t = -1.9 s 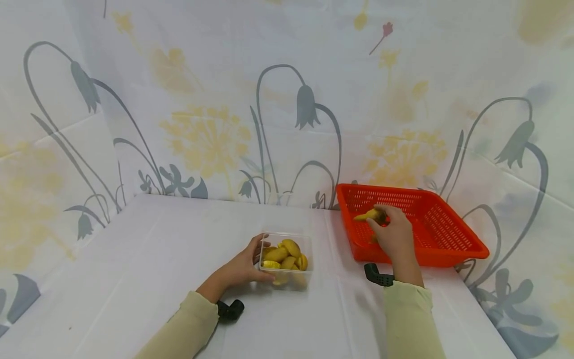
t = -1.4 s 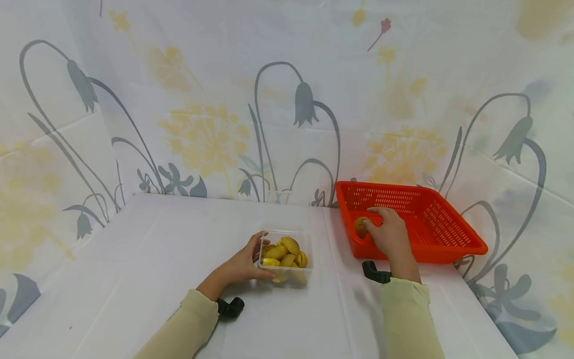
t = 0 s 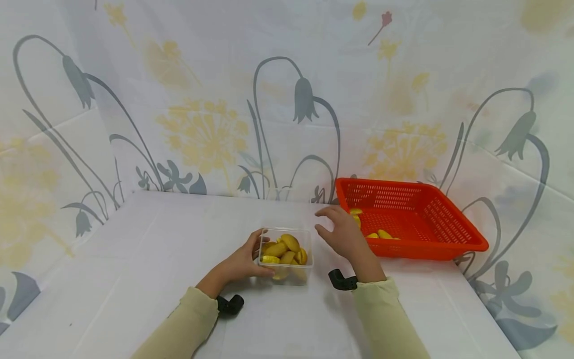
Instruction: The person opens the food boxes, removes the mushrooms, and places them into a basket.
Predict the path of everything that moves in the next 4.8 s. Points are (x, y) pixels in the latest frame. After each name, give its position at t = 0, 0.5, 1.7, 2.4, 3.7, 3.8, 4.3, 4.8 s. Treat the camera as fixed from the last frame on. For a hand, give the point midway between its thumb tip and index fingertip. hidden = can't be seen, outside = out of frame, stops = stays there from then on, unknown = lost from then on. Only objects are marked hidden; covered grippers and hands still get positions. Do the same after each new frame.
yellow mushroom: (283, 246) (283, 246) (280, 247) (278, 247) (290, 232) (294, 229) (311, 217) (333, 208)
right hand: (317, 221) (302, 230) (285, 242) (283, 244) (298, 228) (301, 225) (319, 214) (342, 207)

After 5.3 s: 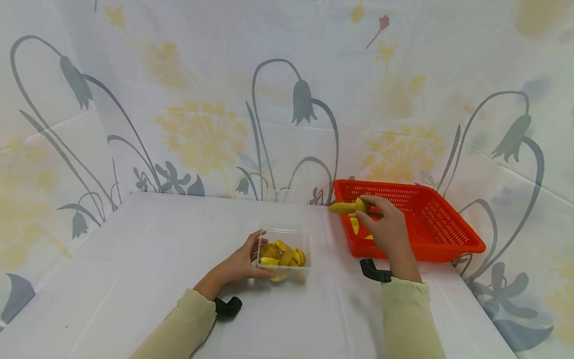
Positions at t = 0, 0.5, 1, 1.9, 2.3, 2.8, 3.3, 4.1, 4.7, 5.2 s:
yellow mushroom: (350, 206) (361, 208) (367, 211) (367, 231) stops
right hand: (360, 205) (372, 205) (378, 208) (379, 216) (375, 215) (362, 215) (343, 215) (310, 229) (295, 239) (284, 249)

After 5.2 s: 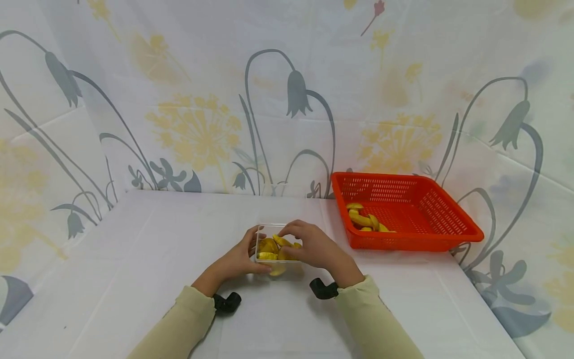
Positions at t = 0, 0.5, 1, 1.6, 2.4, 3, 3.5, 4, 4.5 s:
yellow mushroom: (283, 253) (285, 250) (285, 250) (286, 248) (301, 225) (329, 207) (356, 200) (375, 200) (383, 209)
right hand: (282, 244) (281, 252) (281, 254) (282, 244) (303, 220) (334, 201) (364, 192) (385, 191) (392, 197)

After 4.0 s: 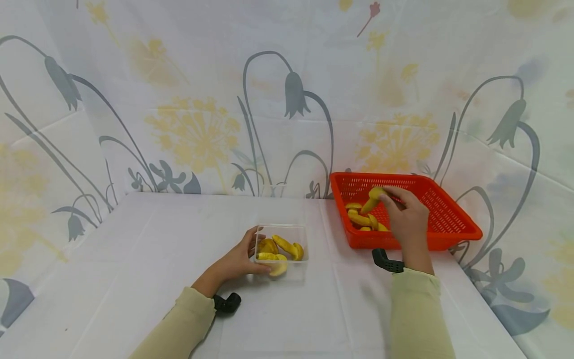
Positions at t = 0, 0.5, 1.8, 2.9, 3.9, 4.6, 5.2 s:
yellow mushroom: (373, 199) (381, 209) (386, 225) stops
right hand: (383, 190) (390, 196) (386, 205) (324, 214) (285, 235) (271, 251) (267, 256)

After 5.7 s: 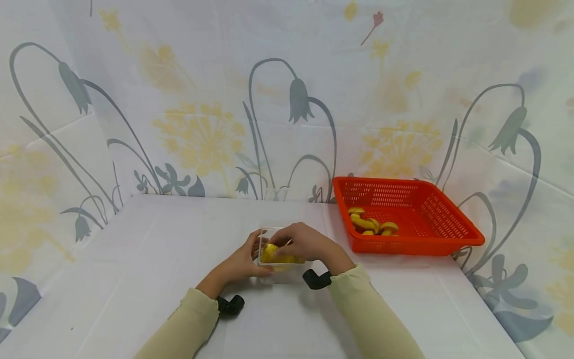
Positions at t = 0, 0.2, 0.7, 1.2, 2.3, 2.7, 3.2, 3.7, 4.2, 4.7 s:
yellow mushroom: (274, 252) (277, 247) (298, 228) (322, 209) (361, 207) (365, 213) (368, 221) stops
right hand: (274, 249) (278, 243) (298, 220) (325, 200) (366, 195) (368, 203) (370, 211) (372, 209) (361, 209) (345, 211)

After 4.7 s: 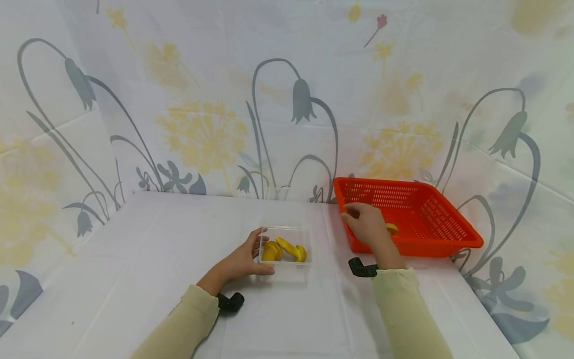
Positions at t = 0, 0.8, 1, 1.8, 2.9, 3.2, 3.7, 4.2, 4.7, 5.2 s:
yellow mushroom: (291, 248) (291, 248) (291, 248) (291, 248) (283, 245) (282, 244) (280, 240) (283, 233) (294, 222) (316, 213)
right hand: (345, 211) (312, 222) (304, 226) (288, 242) (286, 245) (285, 245) (281, 243) (282, 233) (293, 221) (314, 209)

